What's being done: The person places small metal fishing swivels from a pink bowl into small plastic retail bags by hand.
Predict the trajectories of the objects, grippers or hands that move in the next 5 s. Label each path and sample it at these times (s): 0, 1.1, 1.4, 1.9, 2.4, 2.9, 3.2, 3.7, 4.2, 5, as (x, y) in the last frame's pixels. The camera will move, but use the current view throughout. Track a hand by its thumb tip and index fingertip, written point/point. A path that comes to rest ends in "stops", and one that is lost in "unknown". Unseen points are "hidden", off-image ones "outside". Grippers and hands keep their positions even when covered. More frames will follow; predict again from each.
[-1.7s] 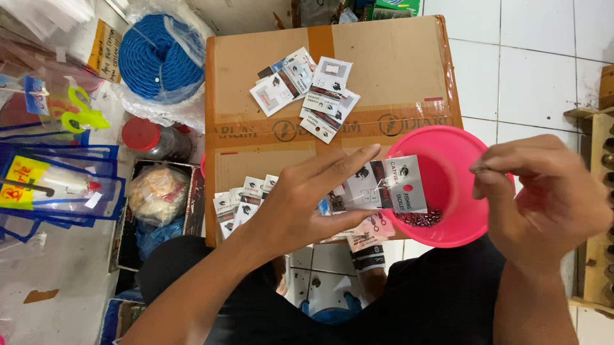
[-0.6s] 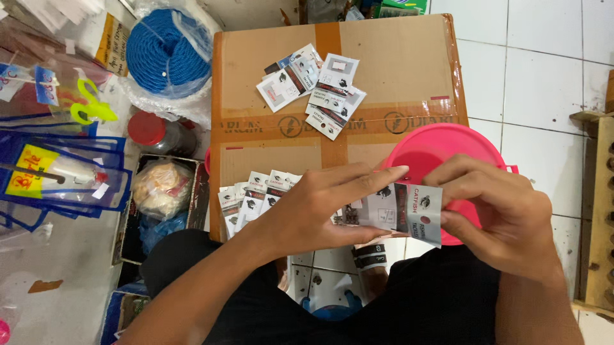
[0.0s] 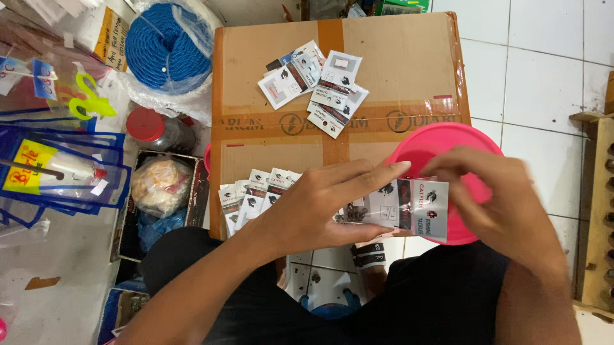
small plastic tackle bag with printed card: (397, 206) (398, 210) (397, 210) (397, 210) (397, 188) (401, 192) (403, 196) (404, 193) (390, 176) (406, 236)
left hand: (391, 233)/(404, 166) (383, 230)/(403, 171) (383, 231)/(405, 172) (380, 230)/(402, 173) (393, 229)/(401, 147) (397, 229)/(406, 153) (401, 234)/(414, 158) (400, 226)/(409, 155) (404, 207)/(386, 150) (397, 227)/(400, 240)
right hand: (454, 176)/(425, 174) (409, 208)/(417, 201) (401, 210)/(413, 206) (403, 208)/(408, 200) (444, 160)/(438, 156) (480, 165)/(477, 166) (433, 195)/(436, 191) (448, 190)/(425, 197) (409, 191)/(430, 177) (434, 214)/(442, 243)

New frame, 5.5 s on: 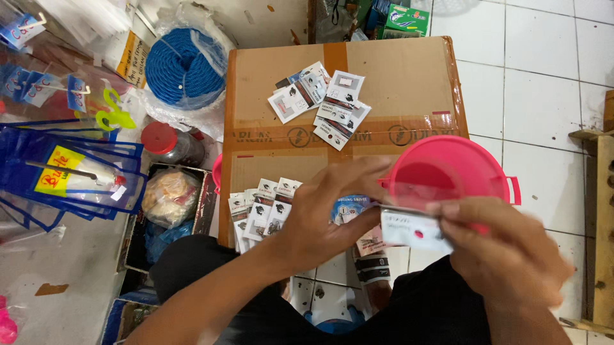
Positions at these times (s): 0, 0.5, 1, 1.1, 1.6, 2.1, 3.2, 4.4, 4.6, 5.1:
small plastic tackle bag with printed card: (417, 227) (499, 230) (451, 239) (438, 239) (440, 251) (404, 210) (382, 202) (358, 200) (309, 183) (295, 215)
left hand: (392, 214)/(381, 159) (413, 326)/(405, 291) (406, 248)/(412, 179) (418, 246)/(417, 191) (408, 246)/(416, 219) (384, 202)/(385, 192) (381, 209)/(369, 190) (358, 189)/(346, 187) (305, 182)/(318, 149) (298, 208)/(292, 197)
right hand: (441, 224)/(442, 228) (474, 187)/(467, 189) (401, 184)/(373, 186) (394, 195)/(386, 174) (396, 222)/(404, 241) (419, 175)/(404, 177) (400, 195)/(392, 180) (378, 215)/(366, 198) (385, 211)/(373, 209) (402, 200)/(403, 194)

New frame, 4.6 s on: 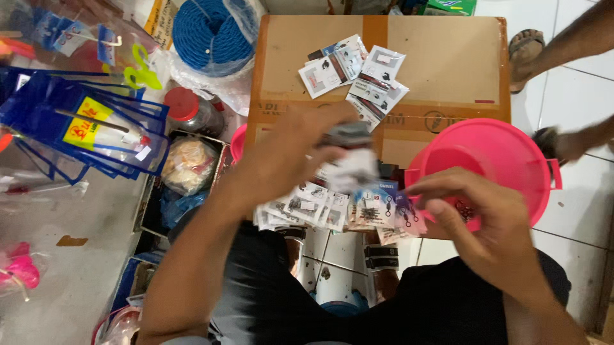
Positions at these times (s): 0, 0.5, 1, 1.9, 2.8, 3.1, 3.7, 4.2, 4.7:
small plastic tackle bag with printed card: (351, 159) (328, 192) (359, 160) stops
small plastic tackle bag with printed card: (324, 75) (324, 75) (330, 72) (459, 202) (455, 213) (463, 239) (463, 258) (462, 253) (476, 222)
left hand: (341, 159)/(360, 125) (327, 186)/(322, 174) (328, 85)/(312, 54) (412, 184)/(410, 181) (431, 197)/(424, 192) (435, 204)/(424, 212) (442, 228)/(419, 232) (438, 239)/(418, 239) (450, 228)/(425, 212)
right hand: (427, 199)/(413, 195) (445, 189)/(447, 183) (457, 186)/(457, 182) (556, 221)/(462, 171) (475, 213)/(432, 188) (445, 221)/(422, 202) (435, 233)/(418, 219) (439, 219)/(435, 222) (547, 220)/(529, 220)

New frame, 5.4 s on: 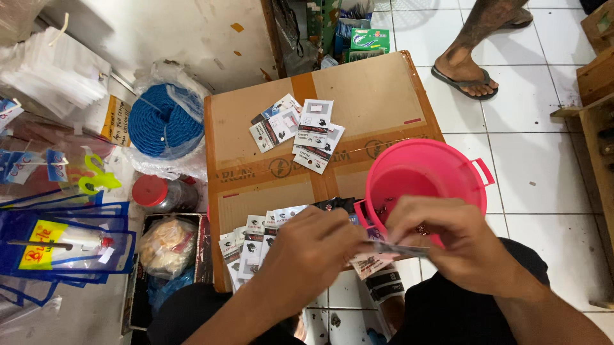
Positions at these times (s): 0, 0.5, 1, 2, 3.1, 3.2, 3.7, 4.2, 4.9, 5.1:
small plastic tackle bag with printed card: (393, 249) (378, 236) (377, 232) (367, 221) (357, 216) (352, 216) (355, 217) (360, 220) stops
left hand: (373, 244)/(360, 244) (365, 227)/(353, 229) (356, 216)/(366, 180) (345, 222)/(353, 186) (348, 213)/(345, 192) (348, 211)/(340, 188) (350, 213)/(343, 191) (355, 217)/(349, 197) (354, 221)/(346, 195) (350, 227)/(348, 200)
right hand: (396, 240)/(391, 244) (381, 238)/(398, 235) (390, 229)/(388, 229) (400, 234)/(404, 204) (410, 197)/(393, 199) (393, 219)/(385, 217) (403, 221)/(413, 221) (416, 215)/(421, 220) (408, 220)/(409, 223) (410, 228)/(404, 228)

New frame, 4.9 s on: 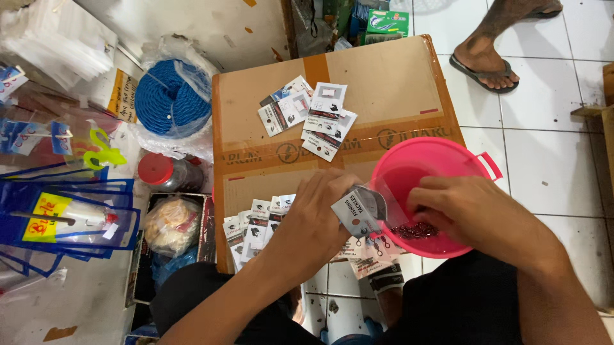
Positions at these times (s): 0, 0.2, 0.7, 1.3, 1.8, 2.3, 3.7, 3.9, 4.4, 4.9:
small plastic tackle bag with printed card: (365, 210) (367, 213) (381, 225) (380, 231) (382, 229) (380, 225) stops
pinch of small metal swivels: hidden hidden (414, 212) (396, 230) (396, 225) hidden hidden hidden hidden hidden
left hand: (364, 212)/(358, 185) (359, 218)/(360, 190) (367, 212)/(372, 201) (367, 214)/(376, 204) (353, 214)/(378, 206) (356, 212)/(371, 201) (359, 217)/(374, 200) (363, 213)/(372, 200) (367, 211)/(369, 198) (350, 221)/(373, 200)
right hand: (419, 214)/(419, 217) (420, 222)/(414, 221) (424, 215)/(432, 203) (410, 232)/(412, 223) (406, 234)/(407, 228) (427, 207)/(417, 213) (413, 214)/(418, 216) (410, 215)/(413, 213) (421, 211)/(425, 216) (421, 190)/(416, 193)

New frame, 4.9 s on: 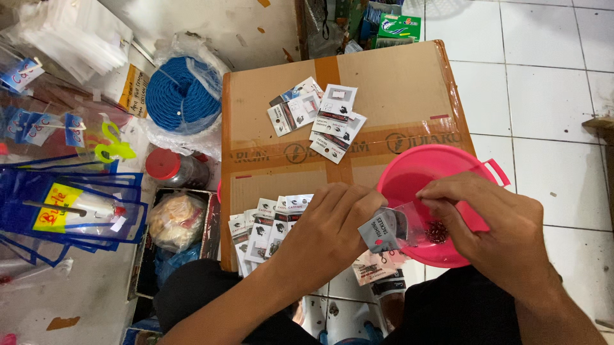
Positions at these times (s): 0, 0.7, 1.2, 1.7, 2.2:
small plastic tackle bag with printed card: (388, 228) (390, 226) (391, 231) (394, 234) (379, 219)
pinch of small metal swivels: (420, 198) (430, 207) (413, 228) hidden hidden
left hand: (357, 223)/(382, 203) (390, 230)/(385, 202) (397, 238)/(388, 206) (390, 236)/(391, 208) (383, 235)/(377, 191)
right hand: (431, 195)/(425, 198) (434, 212)/(443, 201) (421, 231)/(429, 231) (423, 236)/(423, 230) (426, 218)/(426, 210)

